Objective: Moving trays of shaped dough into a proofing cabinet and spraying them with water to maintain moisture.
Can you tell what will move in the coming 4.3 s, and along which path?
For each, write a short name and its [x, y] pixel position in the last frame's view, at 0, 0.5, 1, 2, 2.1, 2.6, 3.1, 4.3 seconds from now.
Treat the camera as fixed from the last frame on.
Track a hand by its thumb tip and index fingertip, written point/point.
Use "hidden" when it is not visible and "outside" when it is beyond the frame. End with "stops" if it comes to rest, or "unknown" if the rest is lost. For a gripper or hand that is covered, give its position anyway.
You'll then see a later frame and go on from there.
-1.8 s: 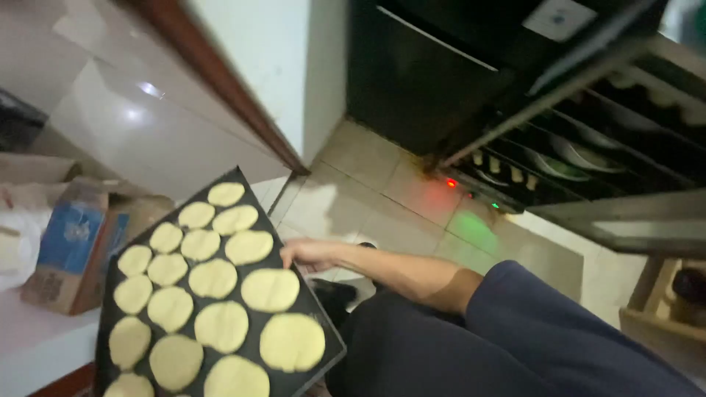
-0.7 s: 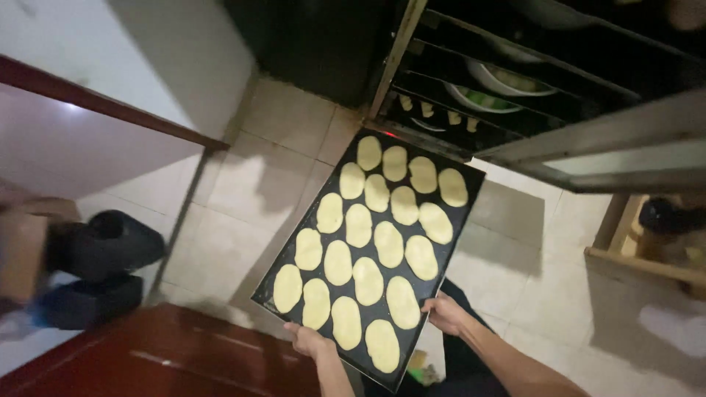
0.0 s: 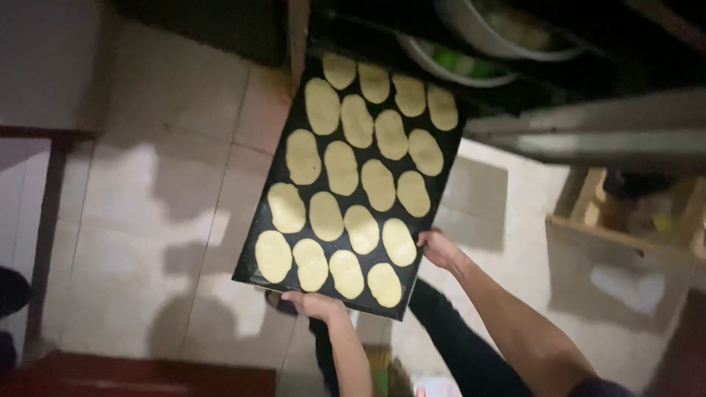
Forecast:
black tray of flat oval dough: [355, 168] [386, 112] [397, 75] stops
black tray of ridged dough rolls: [391, 83] [391, 83] [391, 83] [375, 122] [375, 128] [358, 159] [351, 183] [324, 186]
left hand: [283, 279]/[293, 278] [370, 152]/[357, 150] [358, 137]/[362, 126] [367, 184]/[368, 175] [376, 187]/[373, 173] [356, 224]/[354, 212] [312, 253]/[312, 249] [278, 260]/[269, 249]
right hand: [409, 240]/[405, 229] [434, 211]/[431, 207] [400, 169]/[398, 160] [404, 166]/[405, 169] [400, 179]/[399, 175] [385, 221]/[384, 217] [446, 179]/[427, 161] [393, 135]/[391, 125]

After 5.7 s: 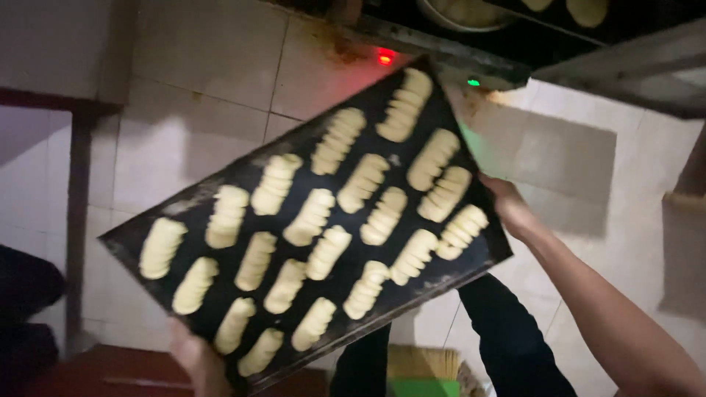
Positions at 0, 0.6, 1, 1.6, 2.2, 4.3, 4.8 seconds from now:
black tray of ridged dough rolls: [320, 226] [466, 326] [511, 287] [531, 215] [482, 224] [493, 313] [493, 313]
left hand: [174, 322]/[193, 311] [346, 157]/[321, 181] [448, 119]/[459, 114] [509, 105]/[501, 91] [435, 234]/[446, 191] unknown
right hand: [480, 177]/[468, 179] outside outside [330, 391]/[332, 365] [349, 336]/[356, 312] unknown

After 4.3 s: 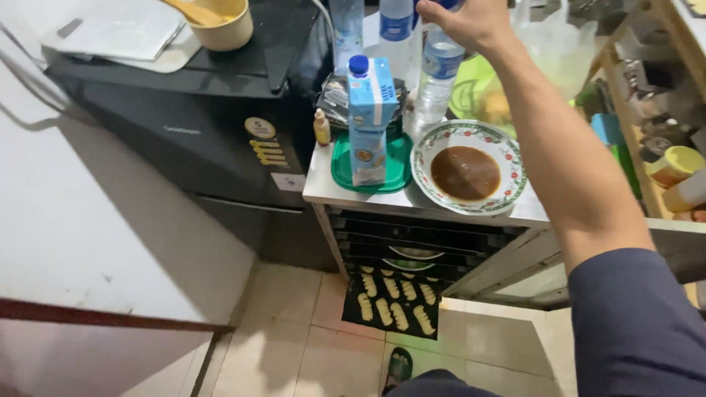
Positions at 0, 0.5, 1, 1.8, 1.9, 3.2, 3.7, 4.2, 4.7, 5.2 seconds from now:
black tray of ridged dough rolls: [394, 302] [394, 302] [394, 302] [394, 302] [394, 302] [396, 290] [398, 282] stops
clear spray bottle with blue and white trigger: [439, 61] hidden hidden outside outside [442, 382] [444, 348] [445, 342] [450, 330] [452, 323]

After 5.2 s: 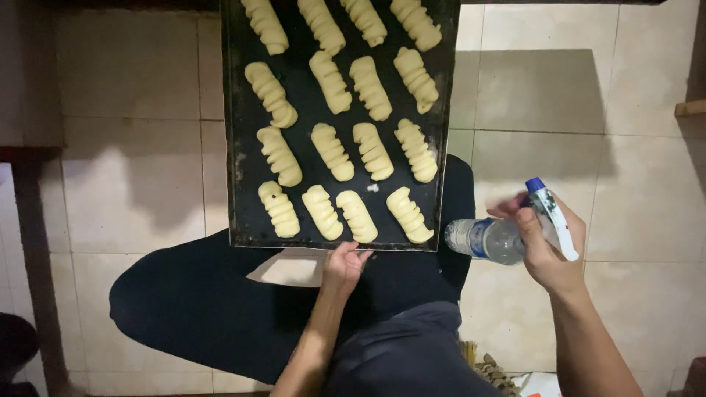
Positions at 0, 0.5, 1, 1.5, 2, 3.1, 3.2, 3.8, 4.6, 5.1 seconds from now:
black tray of ridged dough rolls: [342, 110] [344, 112] [344, 119] [343, 122] [341, 113] [334, 123] [335, 113] [337, 118] [341, 118] [342, 106]
clear spray bottle with blue and white trigger: [507, 237] [499, 233] [488, 237] [484, 243] [474, 254] [496, 285] [499, 275] [514, 236] [500, 241] [490, 256]
left hand: [357, 243]/[349, 226] [356, 244]/[352, 233] [356, 243]/[351, 229] [358, 243]/[353, 224] [359, 231]/[357, 223] [352, 205]/[348, 203] [351, 217]/[347, 206] [353, 248]/[349, 236] [353, 247]/[342, 225] [357, 231]/[351, 223]
right hand: [516, 211]/[506, 215] [505, 212]/[495, 206] [492, 236]/[485, 232] [491, 248]/[488, 242] [483, 268]/[475, 257] [503, 274]/[491, 265] [507, 262]/[499, 259] [527, 221]/[517, 221] [504, 238]/[496, 236] [495, 256]/[488, 254]

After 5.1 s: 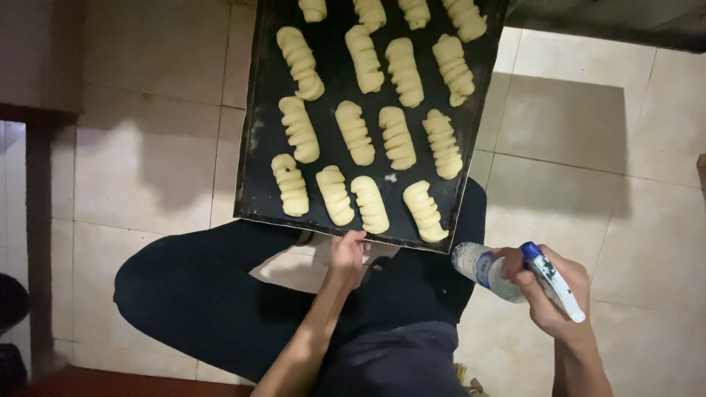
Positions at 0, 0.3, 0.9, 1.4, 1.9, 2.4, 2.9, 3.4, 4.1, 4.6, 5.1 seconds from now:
black tray of ridged dough rolls: [370, 101] [370, 102] [380, 34] outside outside hidden hidden hidden hidden hidden hidden
black tray of round dough balls: hidden hidden hidden hidden outside outside [380, 106] [384, 118] [379, 108] [381, 93] [368, 110]
clear spray bottle with blue and white trigger: [510, 273] [509, 275] [518, 327] [527, 345] [528, 359] [524, 369] outside outside [524, 386] [533, 386] [541, 390]
left hand: [364, 231]/[360, 222] [365, 233]/[356, 230] [378, 122]/[370, 123] outside outside [368, 177]/[367, 166] [352, 284]/[366, 275] [349, 284]/[364, 283] [347, 284]/[363, 285] [345, 287]/[355, 308] [339, 300]/[353, 289]
right hand: [516, 274]/[507, 272] [514, 271]/[501, 261] [542, 319]/[521, 306] [550, 336]/[528, 324] [535, 351]/[515, 341] [532, 370]/[518, 334] outside outside outside/[527, 378] outside/[535, 365] outside/[555, 372]

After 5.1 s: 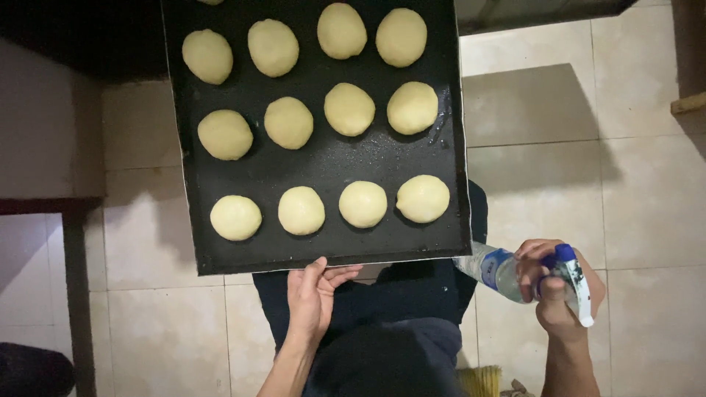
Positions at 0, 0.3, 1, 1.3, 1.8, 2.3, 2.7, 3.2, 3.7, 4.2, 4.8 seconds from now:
black tray of round dough balls: [316, 97] [319, 101] [312, 80] stops
clear spray bottle with blue and white trigger: [521, 276] [525, 280] [593, 181] [536, 117] [460, 147] [507, 197] [551, 102] [550, 166] [548, 266] [542, 309] [574, 294]
left hand: [324, 257]/[337, 248] [352, 281]/[354, 289] [626, 239]/[572, 172] [591, 161]/[522, 110] [505, 192]/[462, 129] [511, 288]/[502, 190] [578, 163]/[534, 112] [589, 222]/[537, 152] [567, 312]/[540, 238] [555, 347]/[544, 273] [558, 331]/[579, 266]
right hand: [549, 282]/[532, 260] [557, 282]/[545, 257] [559, 94]/[553, 142] [454, 16]/[484, 68] [352, 85]/[380, 93] [456, 122]/[467, 135] outside/[520, 32] [490, 87]/[499, 114] [508, 241]/[525, 251] [516, 291]/[533, 294] [626, 299]/[565, 256]

